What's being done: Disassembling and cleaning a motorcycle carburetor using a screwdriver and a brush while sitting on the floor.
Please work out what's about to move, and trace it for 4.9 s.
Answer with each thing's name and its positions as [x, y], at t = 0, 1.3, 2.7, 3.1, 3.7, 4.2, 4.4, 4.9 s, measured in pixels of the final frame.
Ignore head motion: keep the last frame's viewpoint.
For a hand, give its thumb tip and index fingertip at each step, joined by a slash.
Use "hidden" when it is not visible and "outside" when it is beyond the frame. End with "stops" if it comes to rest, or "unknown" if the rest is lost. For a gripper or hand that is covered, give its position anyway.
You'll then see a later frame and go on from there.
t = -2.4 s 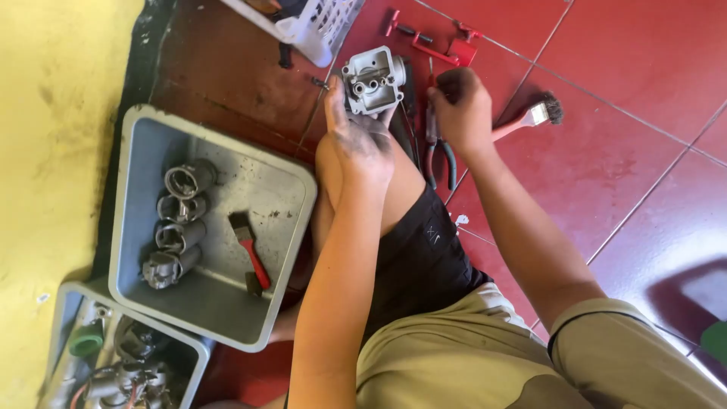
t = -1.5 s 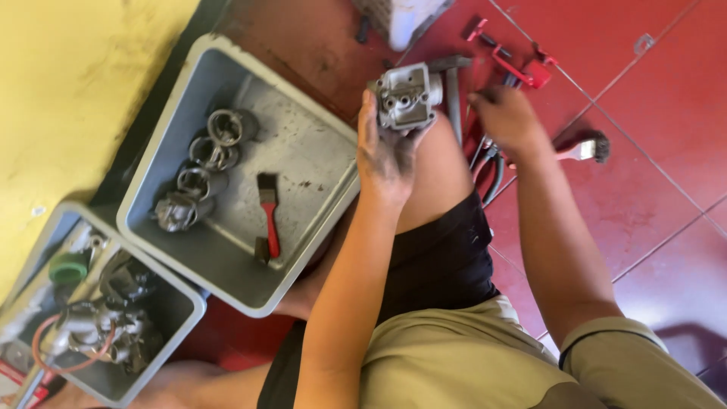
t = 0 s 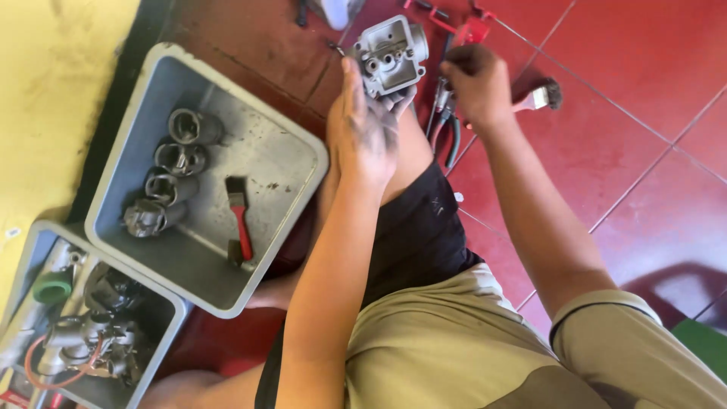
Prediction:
grey metal carburetor body: [389, 57] [225, 197] [384, 81] [365, 83] [360, 82] [290, 72] [311, 72] [349, 79]
screwdriver with translucent red handle: hidden hidden hidden [413, 57] [445, 49] [400, 68] [409, 67] [409, 67]
left hand: [346, 78]/[374, 52] [191, 219]/[203, 197] [349, 99]/[357, 71] [330, 108]/[338, 81] [323, 104]/[335, 79] [249, 87]/[276, 74] [266, 71]/[298, 75] [310, 65]/[325, 71]
right hand: [447, 70]/[448, 60] [442, 77]/[457, 63] [416, 110]/[417, 100] [437, 94]/[425, 99] [448, 98]/[435, 104] [401, 97]/[409, 92] [378, 112]/[371, 89] [397, 122]/[409, 104]

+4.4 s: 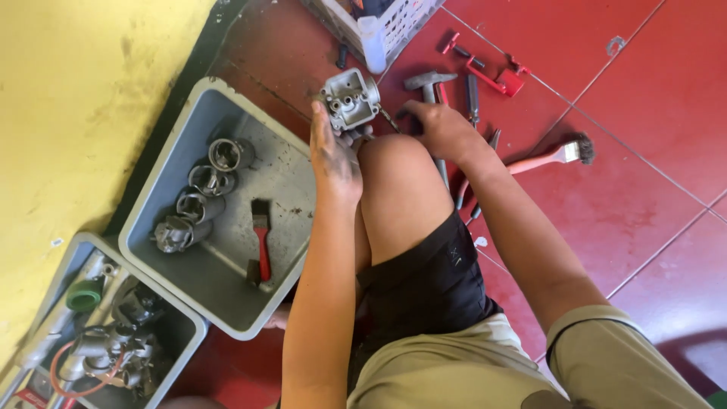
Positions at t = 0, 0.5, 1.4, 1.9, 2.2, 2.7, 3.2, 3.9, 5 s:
grey metal carburetor body: [350, 100] [384, 107] [272, 218] [230, 287] [228, 301] [248, 304] stops
metal-handled screwdriver with red neck: hidden [420, 121] [348, 140] [278, 217] [274, 243] [271, 275] [275, 284] [261, 309] [236, 342]
left hand: [310, 98]/[337, 102] [349, 93]/[361, 99] [234, 228]/[250, 211] [183, 308]/[210, 283] [204, 306]/[230, 308] [222, 293]/[243, 298] [217, 303]/[242, 314] [219, 303]/[241, 292] [214, 305]/[240, 293]
right hand: [408, 138]/[402, 116] [424, 148]/[438, 131] [335, 171]/[336, 152] [265, 219]/[274, 227] [260, 259]/[263, 249] [257, 292]/[263, 281] [261, 298]/[265, 290] [255, 319]/[254, 296] [256, 343]/[237, 340]

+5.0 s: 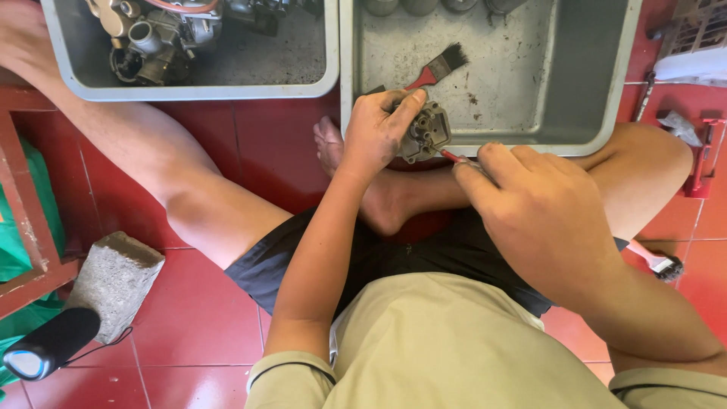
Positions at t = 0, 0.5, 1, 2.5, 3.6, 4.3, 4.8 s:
metal-handled screwdriver with red neck: [463, 162] [461, 159] [459, 153] [450, 152] [447, 152] [433, 147] [447, 150]
left hand: [420, 94]/[419, 112] [418, 92]/[418, 106] [419, 92]/[418, 106] [414, 93]/[415, 110] [414, 90]/[412, 95] [413, 91]/[417, 104] [413, 89]/[414, 107]
right hand: [484, 188]/[470, 163] [478, 183]/[467, 167] [489, 167]/[479, 153] [475, 156]/[489, 148] [480, 147]/[498, 170] [453, 171]/[468, 153] [481, 154]/[492, 157]

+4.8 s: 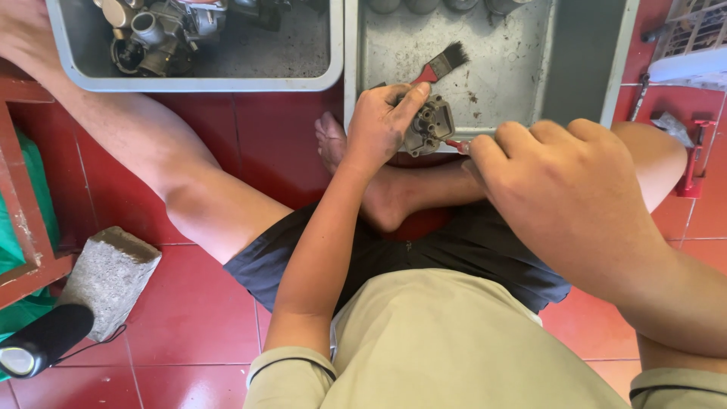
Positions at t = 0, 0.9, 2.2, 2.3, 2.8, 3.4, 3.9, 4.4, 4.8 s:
grey metal carburetor body: [427, 125] [429, 124] [366, 125] [370, 125] [389, 111] [393, 73] [381, 74] stops
metal-handled screwdriver with red neck: [461, 147] [456, 148] [454, 117] [458, 116] [465, 72] [453, 157] [438, 147] [434, 148] [435, 140]
left hand: [425, 87]/[421, 107] [426, 87]/[425, 95] [327, 87]/[372, 93] [327, 90]/[372, 94] [346, 82]/[379, 81] [387, 98]/[385, 84] [396, 102]/[384, 89] [399, 103]/[385, 90] [397, 103]/[389, 86]
right hand: [495, 152]/[506, 155] [497, 167]/[496, 167] [465, 126]/[460, 104] [472, 125]/[468, 105] [479, 85]/[474, 69] [460, 166]/[446, 159] [451, 152]/[429, 158] [435, 157]/[428, 155] [442, 154]/[429, 159]

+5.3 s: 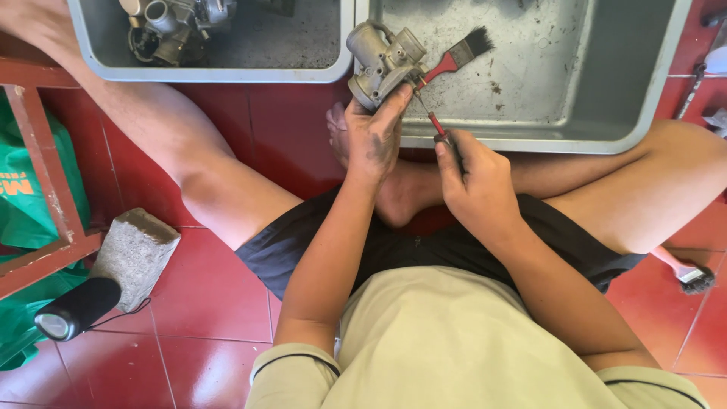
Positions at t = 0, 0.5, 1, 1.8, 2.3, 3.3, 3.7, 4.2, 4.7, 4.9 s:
grey metal carburetor body: [385, 65] [389, 64] [422, 128] [426, 127] [427, 126] [438, 133] [440, 135] [441, 135] [437, 135] [434, 137]
metal-handled screwdriver with red neck: [442, 133] [440, 131] [494, 145] [472, 145] [468, 145] [459, 150] [463, 153] [462, 153] [470, 162] [482, 180]
left hand: [403, 94]/[395, 75] [398, 91]/[395, 75] [427, 106]/[434, 118] [430, 104]/[427, 123] [431, 100]/[430, 119] [442, 110]/[444, 129] [446, 115]/[440, 133] [451, 115]/[444, 135] [445, 118]/[442, 132] [450, 114]/[433, 131]
right hand: [442, 152]/[444, 132] [443, 152]/[441, 143] [497, 157]/[495, 134] [481, 154]/[480, 136] [481, 153]/[481, 140] [489, 178]/[463, 149] [495, 181]/[468, 152] [496, 181]/[469, 152] [482, 188]/[464, 156] [467, 186]/[462, 170]

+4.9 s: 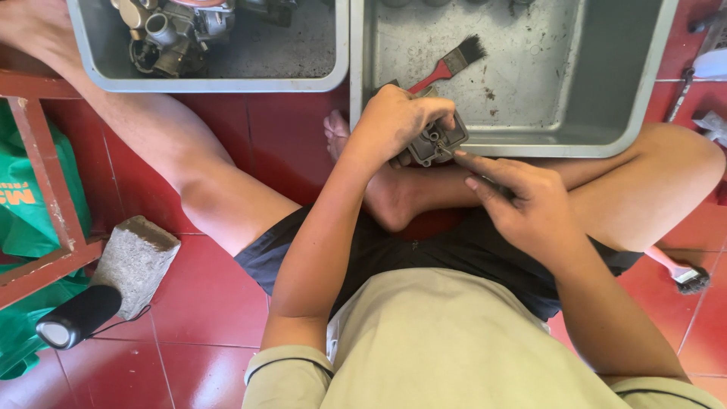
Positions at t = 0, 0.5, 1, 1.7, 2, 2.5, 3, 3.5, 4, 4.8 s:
grey metal carburetor body: [435, 134] [429, 140] [427, 134] [418, 107] [476, 96] [667, 13] outside outside outside outside
metal-handled screwdriver with red neck: [483, 177] [481, 180] [466, 181] [509, 171] [568, 77] outside outside outside outside outside
red-handled brush with black bristles: [446, 66] [446, 66] [446, 66] [446, 66] [446, 66] [446, 66] [446, 66] [446, 66] [446, 66] [512, 77]
left hand: [451, 110]/[434, 128] [437, 123]/[442, 131] [440, 117]/[439, 126] [433, 103]/[421, 110] [460, 88]/[474, 88] [597, 25]/[615, 27] outside outside outside [534, 61]/[553, 32]
right hand: [468, 183]/[463, 167] [464, 185]/[460, 171] [452, 185]/[449, 168] [488, 180]/[487, 153] [554, 84]/[539, 69] [634, 45]/outside outside [646, 42]/outside outside [677, 16]/outside

